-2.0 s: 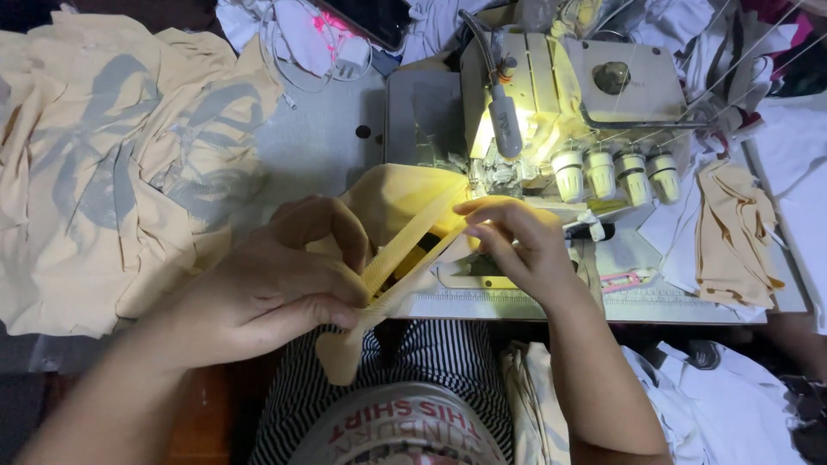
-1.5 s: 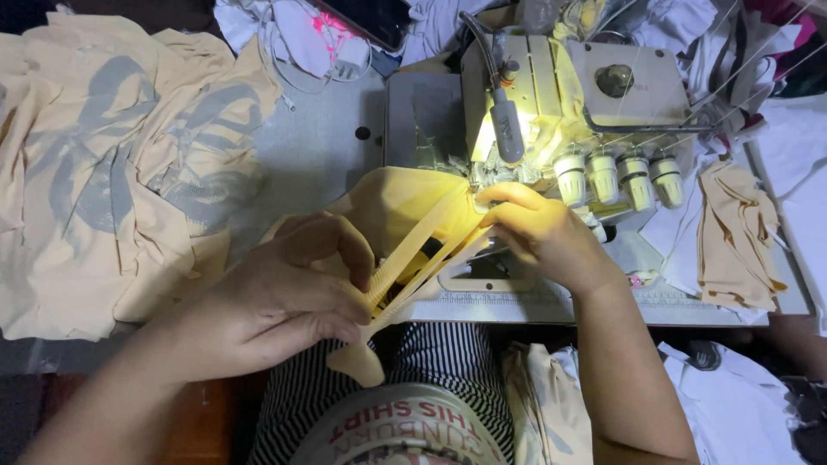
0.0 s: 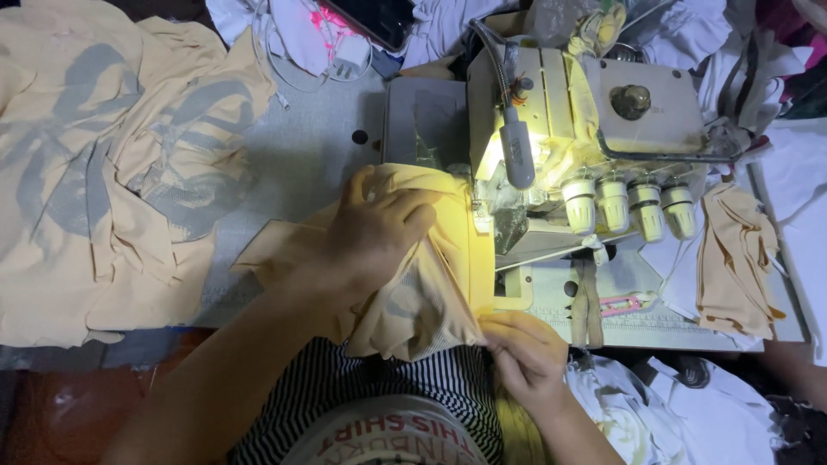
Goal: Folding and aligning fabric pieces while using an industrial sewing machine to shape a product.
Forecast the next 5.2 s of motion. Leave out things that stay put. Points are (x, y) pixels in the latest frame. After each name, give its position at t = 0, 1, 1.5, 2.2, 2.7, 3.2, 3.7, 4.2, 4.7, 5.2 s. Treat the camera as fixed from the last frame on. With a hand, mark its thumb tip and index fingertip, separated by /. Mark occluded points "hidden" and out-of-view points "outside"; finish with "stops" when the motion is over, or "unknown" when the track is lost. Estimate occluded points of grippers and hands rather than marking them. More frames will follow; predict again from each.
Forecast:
beige shirt with dark print and neckband: (394, 258) (378, 259) (383, 252) (375, 242) (371, 254) (377, 253) (374, 226) (373, 218) (353, 256) (340, 268)
left hand: (400, 222)/(419, 221) (407, 308)/(378, 320) (396, 294)/(380, 302) (429, 251)/(415, 239) (436, 259)/(435, 224) (429, 282)/(412, 279) (428, 252)/(429, 243) (365, 158)/(373, 127) (329, 205)/(327, 220) (338, 202)/(348, 210)
right hand: (490, 336)/(475, 330) (468, 258)/(460, 260) (471, 278)/(463, 267) (476, 291)/(472, 294) (477, 243)/(481, 261) (496, 359)/(484, 363) (488, 284)/(484, 293) (489, 251)/(477, 246) (485, 250)/(482, 220) (438, 274)/(431, 254)

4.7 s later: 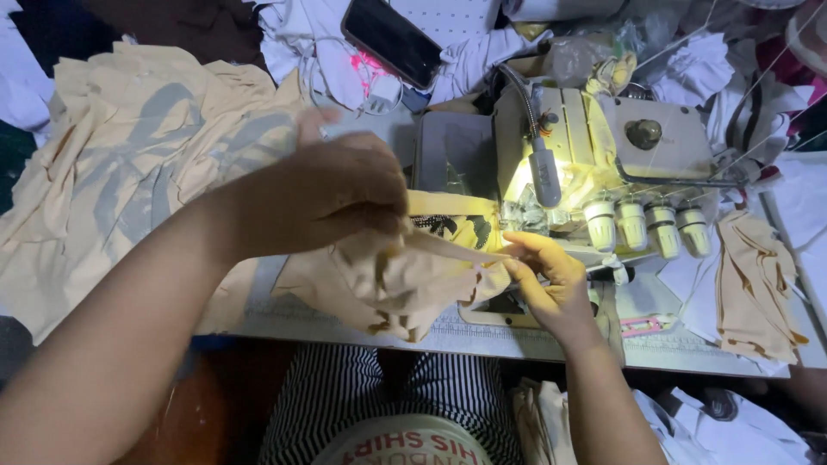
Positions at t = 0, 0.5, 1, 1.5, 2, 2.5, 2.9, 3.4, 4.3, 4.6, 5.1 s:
beige shirt with dark print and neckband: (394, 265) (388, 272) (409, 264) (433, 270) (435, 241) (426, 246) (433, 259) (444, 257) (424, 267) (427, 273) (436, 257)
left hand: (382, 216)/(381, 228) (398, 210)/(405, 218) (488, 346)/(501, 286) (477, 294)/(472, 234) (450, 216)/(458, 185) (408, 250)/(412, 242) (409, 279)/(421, 264) (426, 302)/(422, 286) (480, 315)/(482, 269) (475, 298)/(470, 254) (470, 229)/(471, 196)
right hand: (511, 264)/(508, 237) (470, 283)/(464, 265) (527, 334)/(511, 326) (525, 339)/(508, 331) (513, 279)/(509, 278) (515, 264)/(508, 270) (512, 258)/(499, 254) (497, 266)/(488, 260) (525, 350)/(499, 348) (526, 369)/(503, 367) (517, 300)/(507, 304)

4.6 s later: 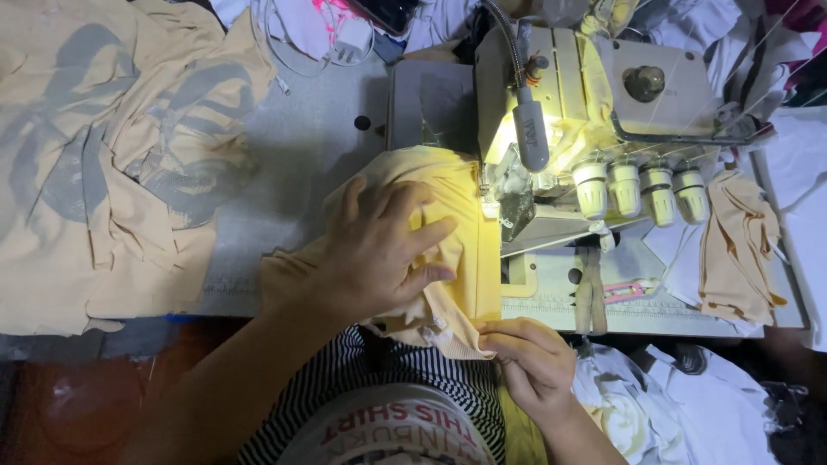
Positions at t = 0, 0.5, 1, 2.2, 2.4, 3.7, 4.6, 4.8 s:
beige shirt with dark print and neckband: (401, 245) (410, 226) (407, 219) (414, 212) (408, 218) (393, 182) (614, 457) (505, 445)
left hand: (452, 272)/(447, 223) (448, 195)/(449, 159) (425, 230)/(415, 224) (417, 237)/(422, 232) (452, 290)/(443, 286) (419, 176)/(423, 167) (317, 242)/(320, 235) (314, 242)/(317, 234)
right hand: (507, 345)/(482, 344) (498, 273)/(487, 277) (490, 228)/(489, 245) (511, 253)/(483, 251) (516, 268)/(479, 260) (490, 266)/(491, 243) (538, 457)/(538, 436) outside/(514, 453)

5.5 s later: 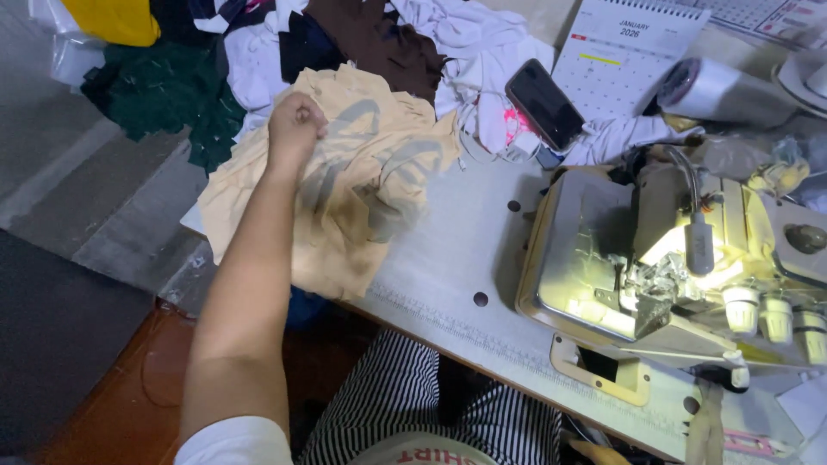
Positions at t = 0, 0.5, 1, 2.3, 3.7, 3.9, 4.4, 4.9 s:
beige shirt with gray bow print: (329, 181) (344, 176) (460, 281) (493, 313) (598, 409) (614, 397) (688, 449) outside
beige shirt with gray cherry print: hidden hidden (367, 181) (367, 181) (351, 174) (347, 179) stops
left hand: (316, 113)/(319, 113) (335, 102)/(336, 104) (457, 204)/(459, 216) (503, 309)/(538, 279) (430, 281)/(496, 266) (580, 448)/(584, 412) (532, 398)/(540, 403) (546, 405)/(569, 404)

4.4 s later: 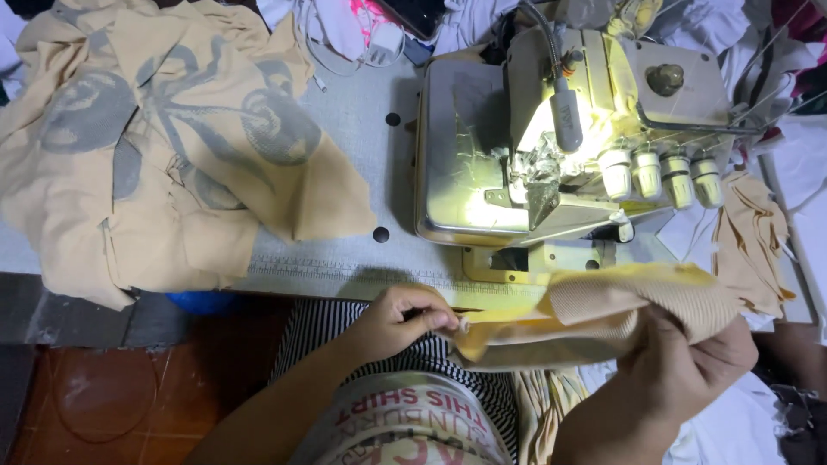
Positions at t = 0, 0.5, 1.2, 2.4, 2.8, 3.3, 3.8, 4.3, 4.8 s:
beige shirt with gray bow print: (594, 316) (604, 330) (396, 225) (450, 216) (450, 218) (424, 209) stops
beige ribbed neckband strip: hidden hidden hidden (746, 206) (750, 208) (728, 301) (514, 310) (504, 338) (496, 328)
left hand: (451, 322)/(459, 324) (469, 319)/(489, 311) (454, 97)/(450, 66) (485, 154)/(475, 154) (489, 150)/(479, 145) (499, 210)/(509, 197) (502, 326)/(511, 315) (463, 326)/(462, 326) (442, 305)/(447, 303)
right hand: (638, 298)/(669, 274) (653, 319)/(678, 311) (483, 304)/(474, 301) (747, 208)/(786, 201) (790, 200)/(786, 207) (734, 264)/(729, 265) (530, 309)/(526, 316) (544, 319)/(540, 316) (550, 340)/(544, 333)

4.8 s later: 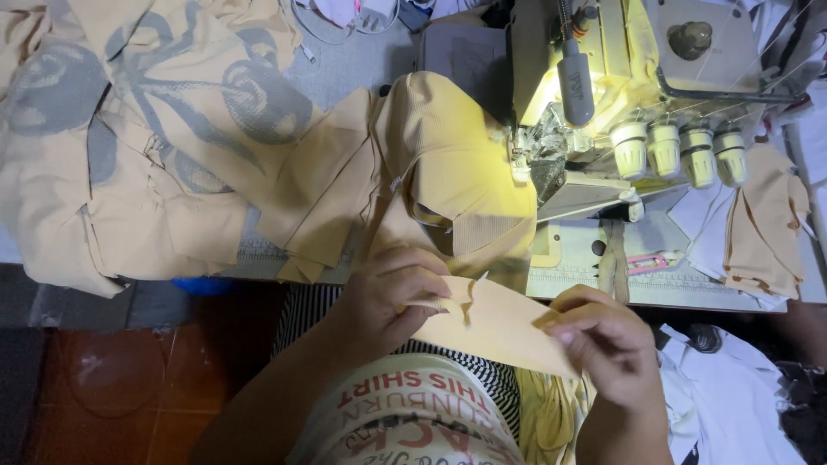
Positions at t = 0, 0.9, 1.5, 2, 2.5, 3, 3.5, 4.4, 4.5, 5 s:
beige shirt with gray bow print: (413, 187) (413, 187) (412, 191) (401, 189) (411, 177) (422, 176) (422, 176) (451, 191) (452, 192) (428, 181)
beige ribbed neckband strip: (498, 323) (510, 203) (501, 216) (495, 214) (509, 198) (524, 205) (527, 208) (486, 185) (487, 185) (520, 211)
left hand: (439, 299)/(445, 296) (493, 167)/(488, 159) (491, 166)/(488, 153) (476, 174)/(481, 174) (514, 211)/(516, 162) (529, 187)/(504, 159) (522, 187)/(506, 153) (425, 159)/(432, 192) (423, 158)/(434, 190) (488, 256)/(472, 243)
right hand: (554, 335)/(548, 327) (519, 252)/(529, 254) (508, 267)/(506, 266) (503, 254)/(497, 192) (514, 257)/(521, 189) (522, 241)/(519, 229) (523, 232)/(519, 224) (522, 204)/(537, 176) (516, 198)/(527, 173) (489, 249)/(479, 236)

